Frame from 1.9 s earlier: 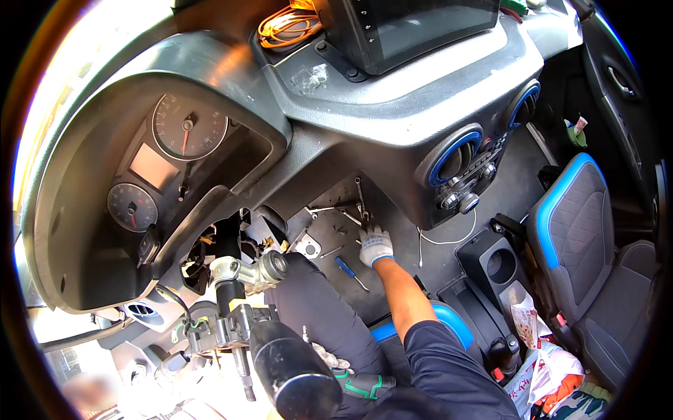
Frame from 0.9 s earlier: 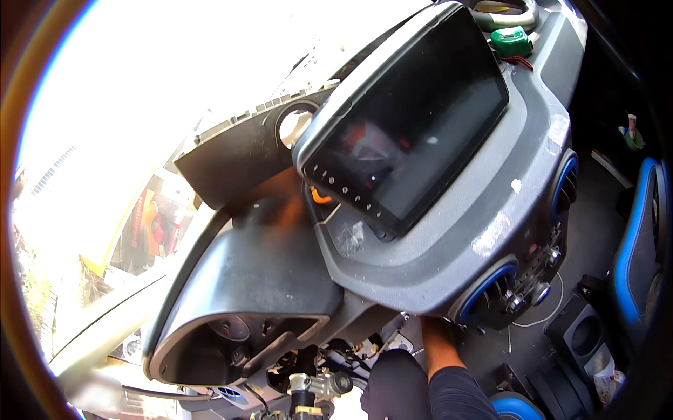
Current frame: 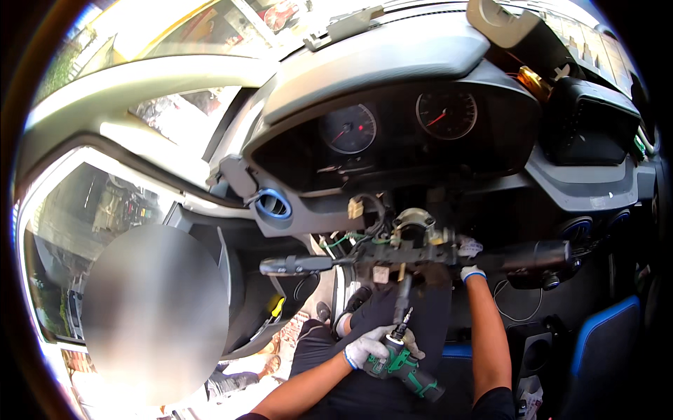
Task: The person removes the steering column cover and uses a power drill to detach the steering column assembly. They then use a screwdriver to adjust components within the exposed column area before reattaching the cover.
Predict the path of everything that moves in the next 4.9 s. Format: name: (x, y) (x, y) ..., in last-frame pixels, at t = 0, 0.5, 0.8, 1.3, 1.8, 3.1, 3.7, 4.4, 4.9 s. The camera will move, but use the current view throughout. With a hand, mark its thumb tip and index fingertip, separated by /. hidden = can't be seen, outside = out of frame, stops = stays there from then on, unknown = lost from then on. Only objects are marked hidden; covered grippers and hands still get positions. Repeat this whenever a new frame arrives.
green cordless impact driver: (403, 365) (373, 368) (373, 362) (362, 371) (363, 374) outside (405, 415) (435, 350) (441, 333)
left hand: (382, 356)/(411, 342) (369, 375)/(397, 354) (371, 375)/(392, 357) (358, 376)/(382, 361) (357, 378)/(380, 362) outside/(367, 403) (385, 278)/(397, 226) (398, 259)/(397, 218) (401, 264)/(401, 223)
right hand: (448, 245)/(452, 240) (424, 308)/(423, 303) (394, 317)/(394, 319) (384, 322)/(384, 322) (376, 327)/(375, 330) outside/(374, 414) (396, 406)/(434, 398) (423, 363)/(439, 340) (427, 350)/(443, 322)

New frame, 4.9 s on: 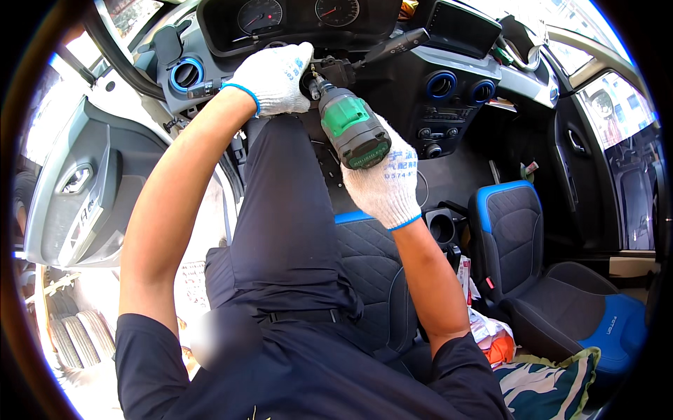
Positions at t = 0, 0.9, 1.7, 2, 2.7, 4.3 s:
green cordless impact driver: (351, 126) (350, 117) (400, 166) (397, 170) (398, 181) (382, 198)
left hand: (301, 97)/(301, 64) (310, 101)/(304, 65) (328, 122)/(307, 88) (327, 114)/(309, 83) (321, 126)/(317, 106) (322, 94)/(305, 96)
right hand: (344, 151)/(351, 115) (351, 137)/(354, 102) (382, 189)/(392, 164) (379, 191)/(389, 172) (381, 202)/(390, 186) (367, 215)/(383, 189)

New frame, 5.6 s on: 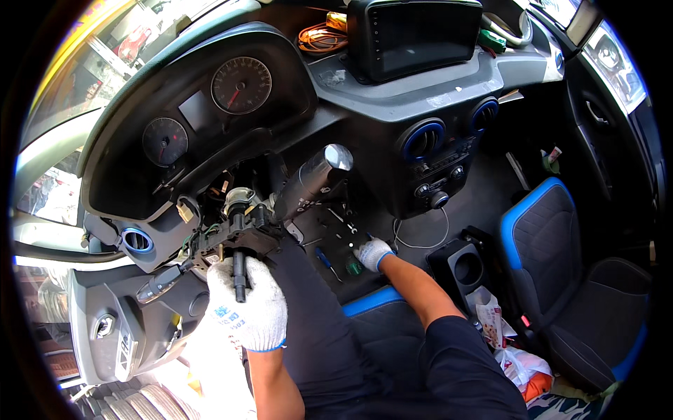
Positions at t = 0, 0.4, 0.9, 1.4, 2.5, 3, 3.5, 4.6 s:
left hand: (244, 260)/(238, 263) (241, 269)/(229, 271) (252, 273)/(252, 254) (246, 279)/(249, 260) (248, 281)/(246, 274) (268, 291)/(256, 285) (271, 287)/(275, 290) (276, 270)/(262, 267)
right hand: (366, 259)/(360, 252) (368, 264)/(363, 259) (370, 270)/(366, 266) (370, 271)/(366, 267) (375, 272)/(369, 268) (338, 218)/(341, 204) (341, 216)/(344, 211) (355, 234)/(354, 224)

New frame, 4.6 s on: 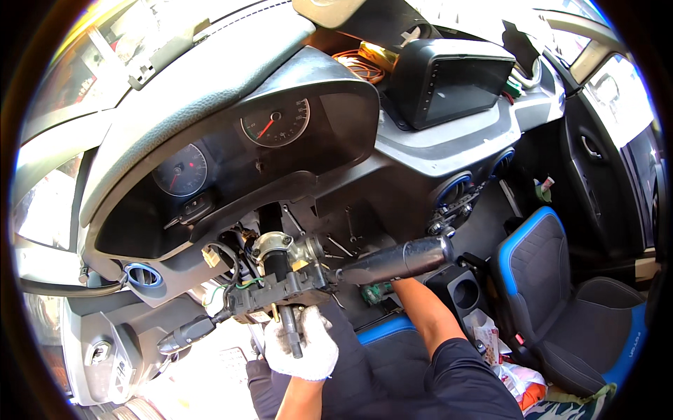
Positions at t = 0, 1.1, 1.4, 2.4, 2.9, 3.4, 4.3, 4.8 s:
black-handled socket screwdriver: hidden hidden (367, 263) (362, 374) (378, 358) hidden hidden (386, 360)
left hand: (306, 310)/(291, 307) (308, 301)/(300, 305) (319, 317)/(319, 316) (313, 310)/(318, 307) (327, 292)/(332, 287) (306, 254)/(310, 245) (287, 351)/(298, 353) (296, 351)/(307, 358)
right hand: (358, 260)/(356, 250) (363, 266)/(366, 259) (372, 270)/(376, 261) (372, 388)/(377, 366) (375, 357)/(383, 357) (365, 265)/(367, 261) (341, 267)/(344, 266) (337, 380)/(350, 378)

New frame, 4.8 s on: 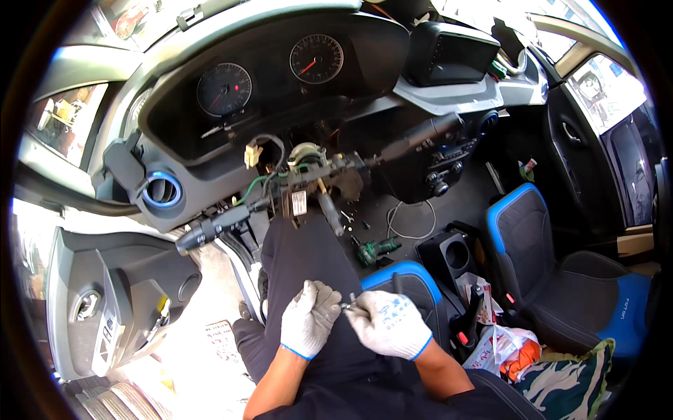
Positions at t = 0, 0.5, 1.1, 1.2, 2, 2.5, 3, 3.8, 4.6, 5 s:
black-handled socket screwdriver: (397, 283) hidden hidden hidden (313, 324) (312, 326) (348, 330) (395, 326) (381, 291) (370, 265)
small metal screwdriver bit: (347, 306) (329, 344) (326, 342) (328, 341) (302, 320) (289, 309) (320, 311) (354, 285) (346, 236) (334, 222)
left hand: (307, 283)/(317, 292) (318, 319)/(333, 328) (310, 324)/(328, 329) (310, 327)/(328, 330) (261, 299)/(270, 297) (273, 301)/(283, 297) (299, 296)/(313, 298) (323, 249)/(343, 252) (340, 246)/(371, 235) (342, 233)/(368, 223)
right hand: (351, 308)/(362, 307) (331, 348)/(343, 344) (325, 352)/(340, 351) (327, 352)/(341, 354) (310, 336)/(304, 308) (314, 341)/(320, 306) (344, 344)/(354, 299) (394, 357)/(414, 335) (382, 321)/(400, 309) (371, 303)/(387, 283)

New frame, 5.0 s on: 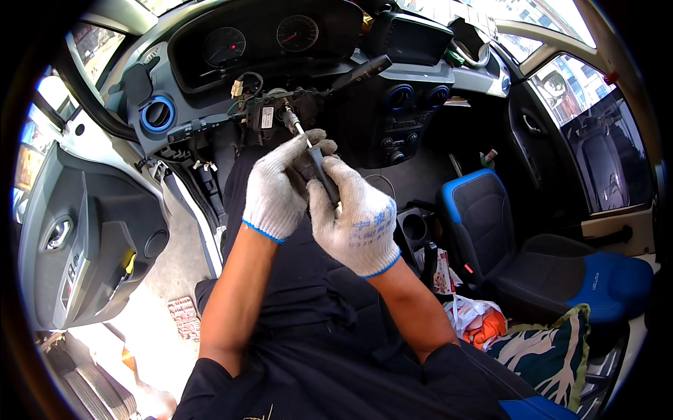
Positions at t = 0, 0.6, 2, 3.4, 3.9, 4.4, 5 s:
black-handled socket screwdriver: (319, 168) (314, 150) (306, 142) (315, 129) (317, 132) (318, 135) (304, 127)
small metal screwdriver bit: (292, 118) (290, 111) (282, 107) (289, 105) stops
left hand: (298, 137)/(319, 135) (293, 130)/(320, 130) (290, 120)/(310, 123) (297, 118)/(318, 117) (303, 121)/(318, 120) (302, 119)/(317, 120) (299, 126)/(315, 122)
right hand: (315, 183)/(328, 159) (310, 164)/(321, 147) (304, 149)/(312, 139) (316, 134)/(324, 131) (319, 130)/(319, 136) (316, 134)/(326, 135) (306, 157)/(311, 135)

